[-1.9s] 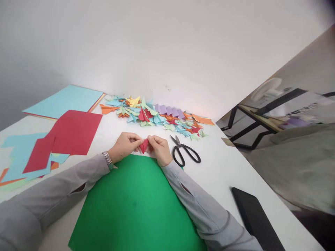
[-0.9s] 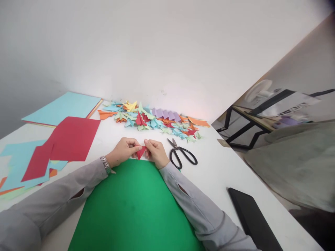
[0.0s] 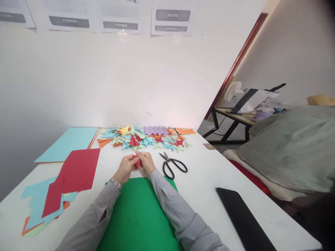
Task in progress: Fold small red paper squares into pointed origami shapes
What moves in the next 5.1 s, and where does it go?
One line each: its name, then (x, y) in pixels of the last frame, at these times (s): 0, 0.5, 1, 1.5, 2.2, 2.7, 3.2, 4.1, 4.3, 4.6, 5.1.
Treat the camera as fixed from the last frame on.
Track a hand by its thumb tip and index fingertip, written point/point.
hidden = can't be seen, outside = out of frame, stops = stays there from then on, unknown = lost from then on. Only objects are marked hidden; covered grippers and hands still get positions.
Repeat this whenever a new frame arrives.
small folded red origami paper: (138, 163) (138, 159) (138, 157) (139, 163) (141, 159) (137, 156) stops
left hand: (141, 157)/(139, 163) (141, 155)/(140, 161) (141, 155)/(139, 160) (141, 160)/(140, 163) (141, 156)/(138, 161) (138, 154)/(136, 159) (139, 153)/(137, 159) (135, 150)/(137, 160) (136, 151)/(136, 162) stops

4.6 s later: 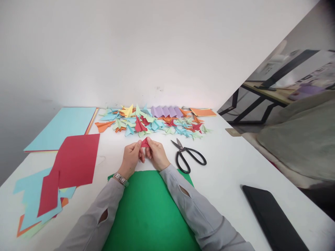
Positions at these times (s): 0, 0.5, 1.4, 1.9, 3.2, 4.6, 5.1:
small folded red origami paper: (145, 144) (144, 145) (141, 143) (140, 144) (145, 149) (147, 151) (150, 154)
left hand: (143, 140)/(142, 154) (143, 140)/(143, 152) (139, 139)/(139, 150) (138, 140)/(138, 151) (143, 144)/(141, 144) (147, 149)/(147, 147) (150, 153)/(151, 149)
right hand: (147, 137)/(147, 152) (143, 141)/(145, 153) (147, 139)/(146, 153) (145, 141)/(150, 149) (149, 143)/(151, 142) (152, 141)/(150, 140) (148, 145)/(147, 142)

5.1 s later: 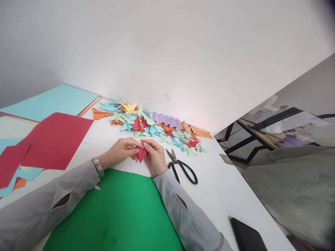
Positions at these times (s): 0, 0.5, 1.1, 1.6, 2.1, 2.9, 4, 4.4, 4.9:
small folded red origami paper: (141, 153) (140, 146) (138, 148) (138, 149) (136, 148) (141, 146) (139, 146) stops
left hand: (143, 152)/(144, 148) (139, 145)/(140, 140) (139, 146)/(139, 142) (138, 147)/(137, 144) (134, 145)/(140, 142) (138, 148)/(141, 142) (138, 148)/(142, 142) (138, 143)/(140, 141) (139, 146)/(141, 136)

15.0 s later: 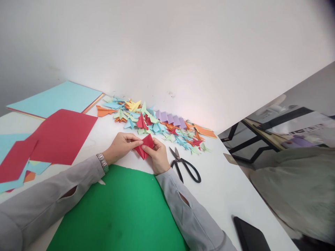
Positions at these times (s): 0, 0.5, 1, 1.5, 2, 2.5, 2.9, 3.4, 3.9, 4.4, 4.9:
left hand: (144, 142)/(143, 144) (144, 144)/(143, 143) (142, 144)/(145, 144) (140, 143)/(142, 146) (143, 144)/(143, 147) (144, 145)/(144, 149) (146, 146)/(145, 150) (147, 149)/(151, 146) (147, 148)/(150, 150) (147, 149)/(151, 152) (147, 150)/(150, 155)

